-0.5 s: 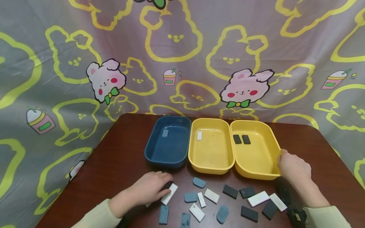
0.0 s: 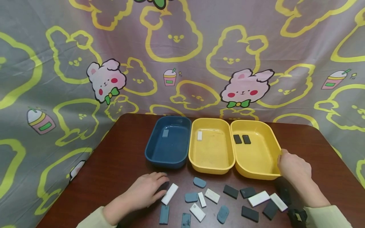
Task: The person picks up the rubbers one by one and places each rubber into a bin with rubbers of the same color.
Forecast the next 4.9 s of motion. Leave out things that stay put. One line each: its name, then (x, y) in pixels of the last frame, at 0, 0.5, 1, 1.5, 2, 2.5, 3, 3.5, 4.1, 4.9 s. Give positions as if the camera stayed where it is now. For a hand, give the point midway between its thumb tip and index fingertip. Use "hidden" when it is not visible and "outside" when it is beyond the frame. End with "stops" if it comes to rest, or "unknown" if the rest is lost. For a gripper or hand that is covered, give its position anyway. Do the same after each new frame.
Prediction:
rounded black rubber: (164, 186) (165, 183) (165, 182) (163, 182) (189, 167) (225, 144) hidden hidden hidden hidden
left hand: (167, 187) (166, 184) (166, 184) (165, 183) (191, 169) (228, 149) (249, 140) (260, 147) (257, 150) (260, 149)

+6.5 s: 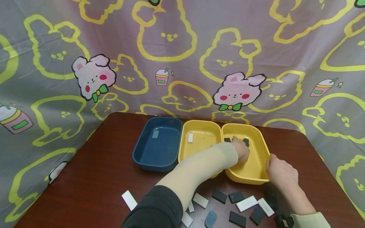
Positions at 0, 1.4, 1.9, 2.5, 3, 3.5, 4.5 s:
long white rubber: (157, 198) (157, 198) (157, 198) (157, 198) (157, 200) (156, 201) (161, 175)
left hand: (246, 157) (214, 129) (187, 147) (164, 195) (162, 200) (160, 201) (165, 176)
right hand: (272, 162) (272, 163) (272, 163) (273, 163) (272, 163) (272, 163) (259, 154)

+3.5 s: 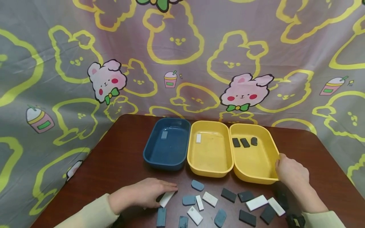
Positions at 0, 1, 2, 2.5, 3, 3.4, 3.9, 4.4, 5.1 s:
long white rubber: (167, 198) (172, 173) (210, 138) (212, 141) (212, 143) (211, 143) (209, 139) stops
left hand: (170, 199) (175, 174) (212, 139) (212, 141) (210, 142) (209, 141) (209, 136) (189, 147) (138, 181)
right hand: (281, 163) (268, 154) (224, 174) stops

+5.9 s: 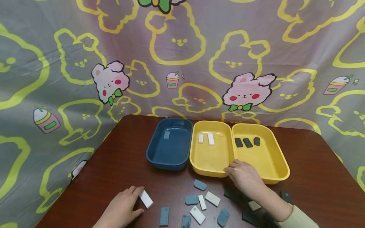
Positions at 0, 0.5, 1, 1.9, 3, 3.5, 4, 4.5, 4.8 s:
long white rubber: (146, 199) (147, 198) (148, 192) (180, 153) (222, 142) stops
left hand: (144, 203) (147, 202) (150, 195) (181, 156) (223, 140) (221, 144) (220, 139) (204, 131) (177, 136)

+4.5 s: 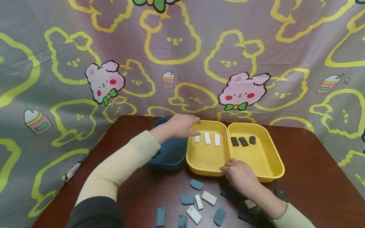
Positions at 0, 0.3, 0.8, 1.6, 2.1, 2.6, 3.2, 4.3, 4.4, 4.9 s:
rectangular blue rubber: (161, 217) (161, 217) (161, 217) (161, 217) (161, 217) (161, 218) (161, 218) (154, 194) (153, 187) (158, 152)
left hand: (200, 130) (173, 136) (150, 167) (161, 214) (161, 220) (161, 222) (163, 222) (156, 195) (155, 188) (159, 155)

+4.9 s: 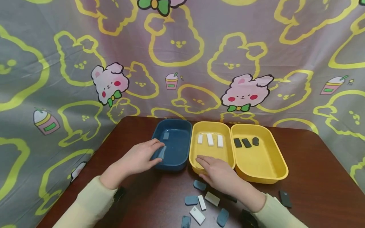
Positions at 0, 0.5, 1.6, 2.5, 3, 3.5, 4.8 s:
rectangular blue rubber: (161, 153) (173, 132) hidden (175, 136) stops
left hand: (163, 155) (174, 134) (175, 136) (175, 135) (175, 141) (183, 178) (197, 204)
right hand: (198, 168) (186, 172) (187, 172) (187, 172) (192, 167) (206, 169) (220, 177)

